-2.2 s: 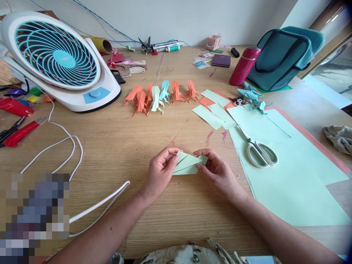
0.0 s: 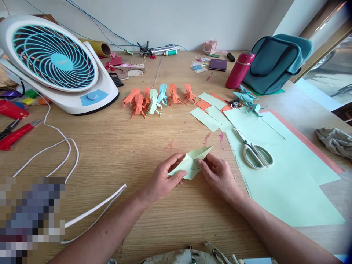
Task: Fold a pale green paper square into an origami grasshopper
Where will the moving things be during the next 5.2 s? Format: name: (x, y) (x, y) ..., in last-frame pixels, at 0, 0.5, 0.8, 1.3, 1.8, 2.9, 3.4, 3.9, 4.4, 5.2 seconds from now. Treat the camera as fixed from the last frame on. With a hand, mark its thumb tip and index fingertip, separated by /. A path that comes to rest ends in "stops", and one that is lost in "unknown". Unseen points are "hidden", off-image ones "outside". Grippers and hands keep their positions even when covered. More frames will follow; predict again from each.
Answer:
partly folded pale green paper: (190, 164) (195, 168) (191, 172) (191, 178) (197, 174) (195, 179) (195, 183) (198, 190) (194, 185) (192, 181)
left hand: (188, 172)/(189, 157) (190, 178)/(196, 163) (185, 162)/(189, 168) (192, 172)/(200, 164) (194, 175)/(201, 167) (193, 178)/(202, 174) (192, 179)/(199, 179) (198, 188)/(207, 182) (200, 181)/(200, 182) (191, 175)/(195, 170)
right hand: (197, 161)/(206, 171) (197, 159)/(201, 168) (195, 163)/(198, 172) (193, 169)/(193, 173) (198, 168)/(196, 171) (203, 172)/(198, 173) (202, 174)/(198, 177) (200, 175)/(198, 179) (200, 174)/(198, 177) (190, 179)/(184, 174)

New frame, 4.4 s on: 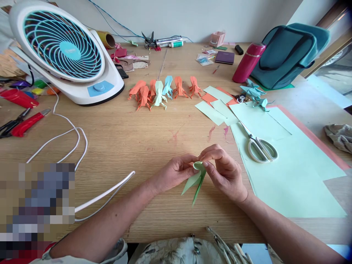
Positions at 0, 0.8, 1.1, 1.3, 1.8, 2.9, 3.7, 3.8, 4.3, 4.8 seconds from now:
partly folded pale green paper: (199, 173) (196, 170) (198, 167) (197, 170) (195, 161) (194, 157) stops
left hand: (205, 169)/(204, 171) (195, 165)/(199, 161) (201, 165)/(203, 166) (201, 166)/(203, 165) (194, 155)/(196, 155) (187, 158)/(192, 152) (188, 156)/(192, 153) (187, 156)/(192, 153) (186, 156)/(186, 156) (186, 158)/(191, 156)
right hand: (205, 163)/(203, 165) (195, 167)/(190, 162) (199, 163)/(196, 159) (199, 164)/(194, 160) (200, 162)/(193, 157) (199, 159)/(196, 153) (200, 159)/(197, 154) (200, 158)/(197, 153) (201, 158)/(197, 153) (200, 159)/(196, 157)

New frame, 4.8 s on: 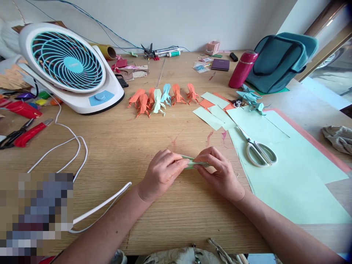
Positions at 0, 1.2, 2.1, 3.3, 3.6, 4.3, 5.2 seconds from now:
partly folded pale green paper: (193, 162) (193, 158) (189, 156) (189, 155) (187, 159) (186, 163) (188, 164)
left hand: (185, 164)/(190, 163) (182, 161)/(189, 160) (190, 168)/(194, 164) (189, 162)/(188, 156) (190, 166)/(191, 154) (192, 173)/(195, 158) (188, 164)/(191, 155)
right hand: (199, 165)/(195, 163) (198, 163)/(196, 157) (197, 167)/(192, 148) (198, 167)/(199, 163) (196, 169)/(195, 165) (192, 174)/(190, 165) (193, 171)/(193, 164)

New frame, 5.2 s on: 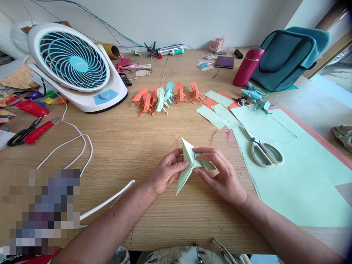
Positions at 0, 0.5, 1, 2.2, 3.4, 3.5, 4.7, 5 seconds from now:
left hand: (191, 162)/(194, 153) (191, 162)/(191, 154) (195, 167)/(194, 157) (191, 159)/(186, 174) (188, 160)/(182, 156) (188, 160)/(184, 159) (189, 164)/(187, 165) (190, 166)/(185, 164)
right hand: (196, 170)/(197, 163) (195, 171)/(195, 162) (195, 173)/(191, 166) (200, 165)/(196, 160) (205, 165)/(201, 164) (205, 165)/(201, 163) (202, 168)/(193, 163) (202, 168)/(192, 163)

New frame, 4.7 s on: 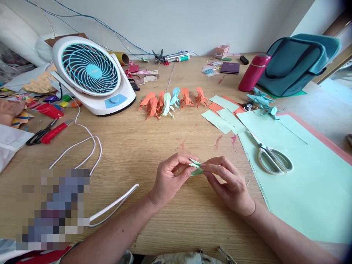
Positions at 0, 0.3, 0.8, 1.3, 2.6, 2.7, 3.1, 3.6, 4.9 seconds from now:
partly folded pale green paper: (197, 168) (198, 168) (198, 170) (197, 170) (198, 173) (199, 174) (197, 160) (203, 161) (200, 166)
left hand: (195, 168)/(193, 169) (197, 170)/(192, 167) (198, 170)/(197, 169) (195, 167)/(194, 166) (195, 167)/(199, 167) (195, 166)/(198, 167) (183, 151)/(181, 151) (189, 159)/(190, 158) (196, 164)/(195, 163)
right hand: (208, 173)/(200, 167) (208, 173)/(199, 167) (207, 174)/(200, 171) (209, 174)/(203, 175) (206, 169)/(204, 172) (206, 169)/(204, 171) (202, 171)/(205, 149) (208, 165)/(210, 168) (205, 168)/(202, 164)

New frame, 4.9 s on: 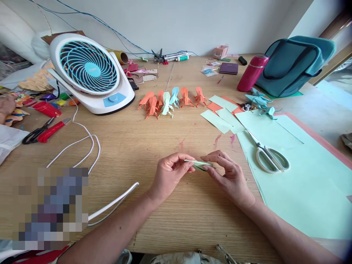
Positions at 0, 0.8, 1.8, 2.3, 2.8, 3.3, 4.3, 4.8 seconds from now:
left hand: (196, 162)/(195, 162) (198, 168)/(202, 168) (196, 174)/(200, 173) (196, 175)/(201, 174) (198, 174)/(202, 173) (199, 173)/(200, 171) (197, 173)/(202, 171) (198, 172)/(199, 176)
right hand: (204, 166)/(201, 163) (206, 171)/(204, 171) (208, 172)/(203, 173) (209, 174)/(203, 175) (209, 175)/(202, 174) (209, 175)/(199, 172) (205, 170)/(202, 168) (206, 172)/(203, 175)

